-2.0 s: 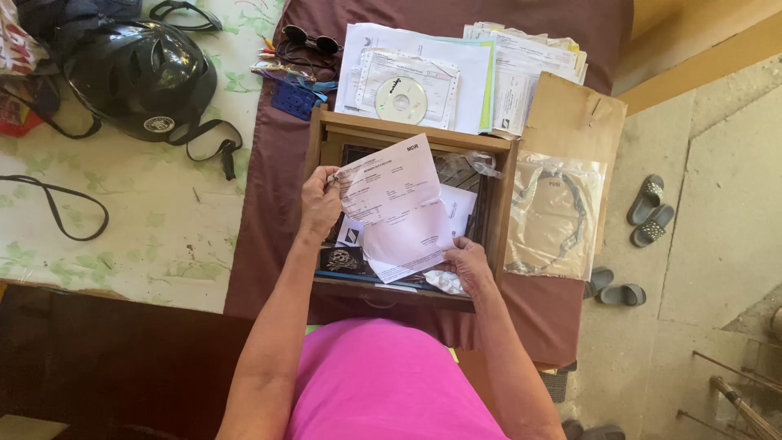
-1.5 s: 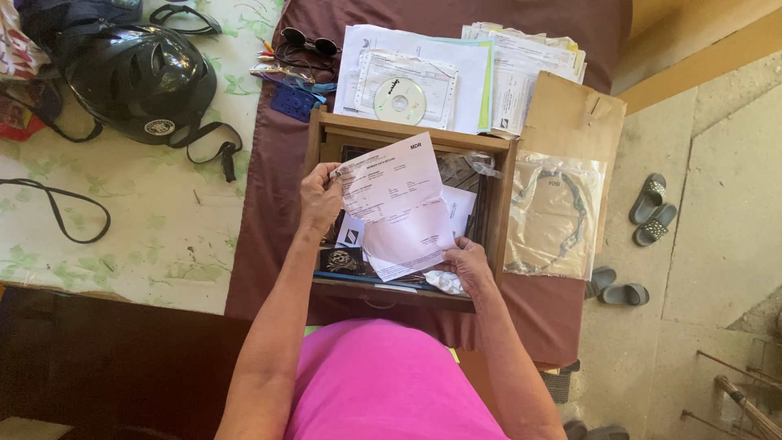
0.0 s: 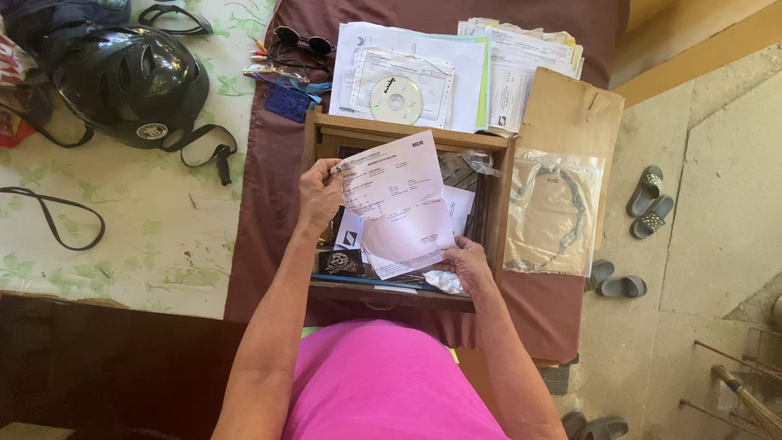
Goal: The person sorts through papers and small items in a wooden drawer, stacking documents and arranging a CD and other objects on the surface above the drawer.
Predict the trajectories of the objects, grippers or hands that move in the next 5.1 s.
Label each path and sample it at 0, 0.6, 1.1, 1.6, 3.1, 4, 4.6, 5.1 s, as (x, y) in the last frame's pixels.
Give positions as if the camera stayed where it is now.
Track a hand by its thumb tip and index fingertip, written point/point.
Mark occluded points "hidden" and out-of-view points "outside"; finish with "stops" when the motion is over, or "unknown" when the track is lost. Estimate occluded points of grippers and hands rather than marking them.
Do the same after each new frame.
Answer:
creased, torn printed form: (393, 204) (395, 200) (401, 187) (398, 176) (392, 93) (404, 82) (433, 66) (461, 74)
left hand: (340, 174)/(347, 160) (334, 175)/(341, 160) (351, 168)/(345, 158) (354, 156)/(348, 149) (338, 111)/(331, 98) (346, 94)/(344, 86) (371, 74)/(364, 58) (380, 94)/(372, 68)
right hand: (441, 254)/(443, 243) (440, 250)/(446, 237) (456, 220)/(459, 211) (456, 182)/(456, 176) (445, 101)/(448, 94) (450, 93)/(451, 94) (478, 85)/(481, 84) (503, 89)/(505, 87)

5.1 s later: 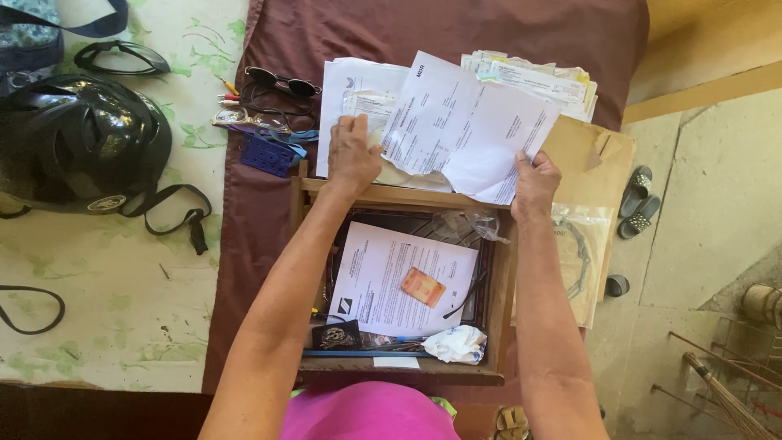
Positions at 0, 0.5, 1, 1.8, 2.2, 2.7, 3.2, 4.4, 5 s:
creased, torn printed form: (469, 128) (487, 130) (495, 131) (454, 129) (412, 129) (405, 128) (407, 129) (408, 121) (408, 121)
pale CD with black writing: (373, 132) (373, 132) (388, 155) (359, 121) (378, 134) (380, 147) stops
left hand: (377, 148)/(366, 119) (383, 156)/(376, 136) (388, 160)/(371, 133) (329, 117)/(326, 112) (354, 123)/(348, 121) (360, 133)/(355, 131) (360, 135)/(354, 130) (374, 145)/(370, 141) (369, 145)/(371, 141)
right hand: (516, 149)/(518, 146) (536, 148)/(539, 143) (543, 152)/(547, 146) (506, 140)/(510, 138) (453, 131)/(452, 125) (456, 146)/(454, 144) (461, 148)/(457, 147) (392, 166)/(400, 162) (392, 167)/(401, 158)

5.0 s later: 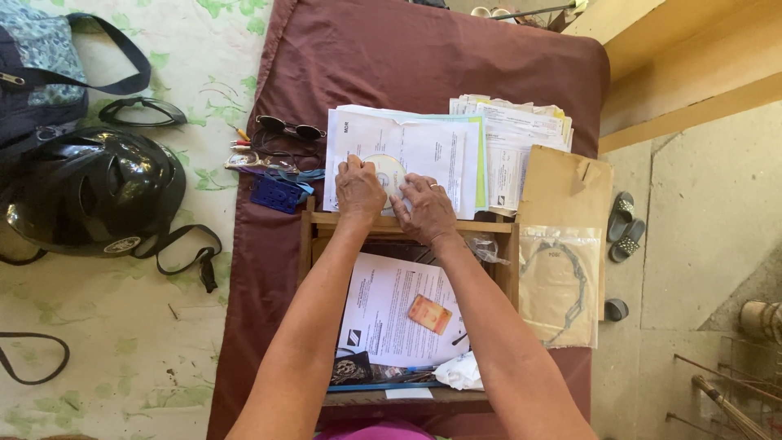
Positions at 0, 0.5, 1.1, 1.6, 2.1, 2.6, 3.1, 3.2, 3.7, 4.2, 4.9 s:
left hand: (370, 180)/(371, 176) (368, 179)/(372, 173) (371, 179)/(372, 173) (373, 177)/(372, 172) (388, 175)/(379, 179) (406, 248)/(414, 229) (406, 323)/(413, 294) (405, 334)/(411, 305) (400, 348)/(407, 323) (384, 354)/(364, 322) (368, 346)/(345, 313)
right hand: (392, 198)/(399, 190) (390, 198)/(399, 191) (392, 198)/(399, 191) (393, 198)/(401, 190) (396, 198)/(403, 192) (405, 259)/(404, 244) (418, 331)/(420, 304) (418, 339)/(418, 311) (416, 349)/(411, 322) (397, 354)/(396, 329) (401, 353)/(397, 331)

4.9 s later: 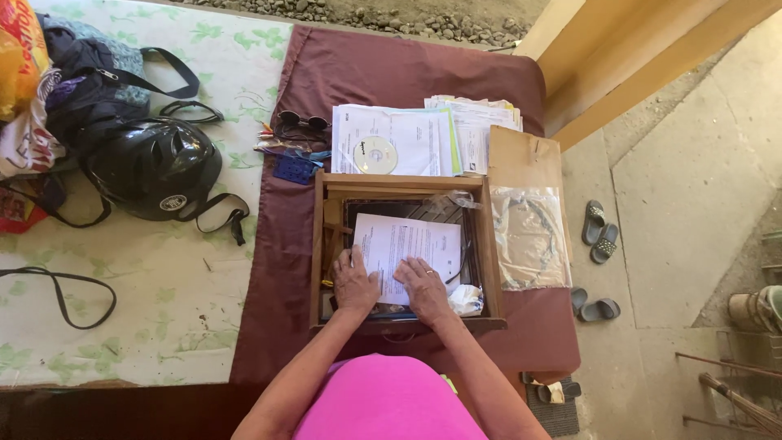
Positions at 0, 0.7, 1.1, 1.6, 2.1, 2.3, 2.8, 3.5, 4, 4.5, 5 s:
white letter with black logo: (406, 260) (408, 262) (409, 263) (412, 262) (415, 262) (412, 260) (387, 241) (359, 224) (395, 246) (402, 245) (410, 229)
left hand: (375, 272)/(355, 245) (362, 264)/(346, 243) (365, 266)/(363, 261) (374, 268)/(370, 265) (377, 266)/(379, 264) (372, 264)/(379, 261) (347, 246)/(351, 244) (326, 238)/(327, 244) (351, 245)/(353, 250) (373, 254)/(354, 226) (378, 247)/(388, 237)
right hand: (404, 285)/(399, 266) (404, 282)/(398, 269) (402, 287)/(397, 269) (409, 281)/(400, 268) (411, 284)/(400, 270) (411, 281)/(402, 273) (405, 276)/(406, 264) (408, 266)/(409, 267) (470, 237)/(448, 242) (455, 252)/(452, 242) (463, 234)/(460, 220)

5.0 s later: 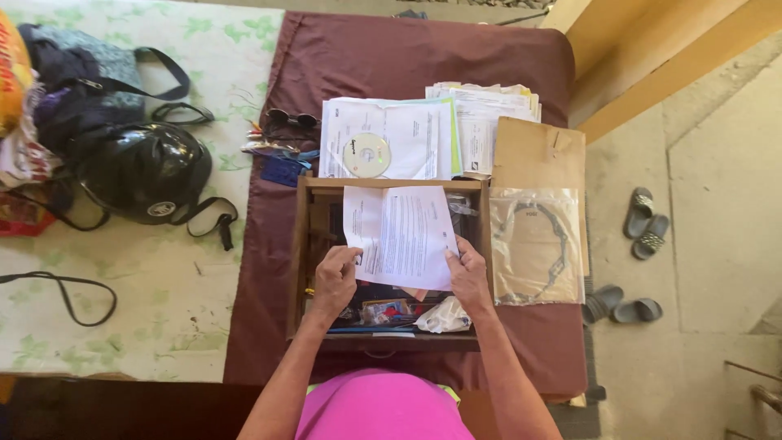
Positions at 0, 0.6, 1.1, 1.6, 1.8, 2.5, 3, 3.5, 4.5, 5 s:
white letter with black logo: (398, 237) (388, 240) (392, 239) (389, 191) (389, 159) (376, 83) (376, 64) (380, 105) (391, 103) (392, 102)
left hand: (354, 261)/(364, 252) (373, 277)/(384, 252) (375, 252)/(394, 229) (348, 194)/(377, 167) (339, 159)/(366, 131) (340, 84)/(349, 53) (337, 64)/(348, 36) (346, 136)/(361, 113) (368, 158)/(345, 132) (366, 161)/(348, 146)
right hand: (446, 251)/(444, 234) (437, 250)/(438, 236) (405, 264)/(397, 233) (424, 195)/(398, 168) (426, 156)/(402, 130) (417, 77)/(394, 55) (411, 52)/(392, 32) (399, 142)/(379, 123) (392, 147)/(385, 126) (393, 146)/(388, 126)

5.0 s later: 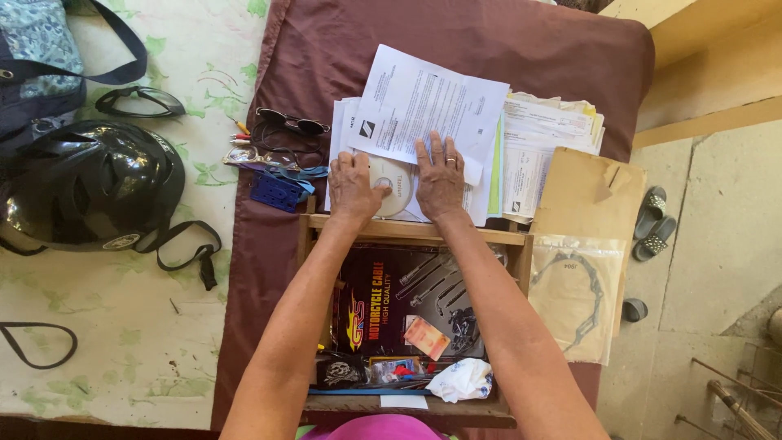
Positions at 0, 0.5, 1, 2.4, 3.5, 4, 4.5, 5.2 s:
white letter with black logo: (428, 111) (427, 117) (419, 135) (422, 156) (413, 158) stops
left hand: (388, 189)/(366, 170) (390, 180)/(373, 168) (388, 177)/(372, 169) (379, 175)/(363, 175) (376, 178)/(363, 173) (375, 177)/(365, 174) (372, 173)/(343, 150) (368, 173)/(340, 149)
right hand: (422, 168)/(418, 141) (424, 172)/(418, 145) (435, 188)/(421, 172) (419, 121)/(428, 98) (424, 147)/(431, 133) (414, 193)/(423, 184) (450, 181)/(474, 158) (446, 183)/(462, 165)

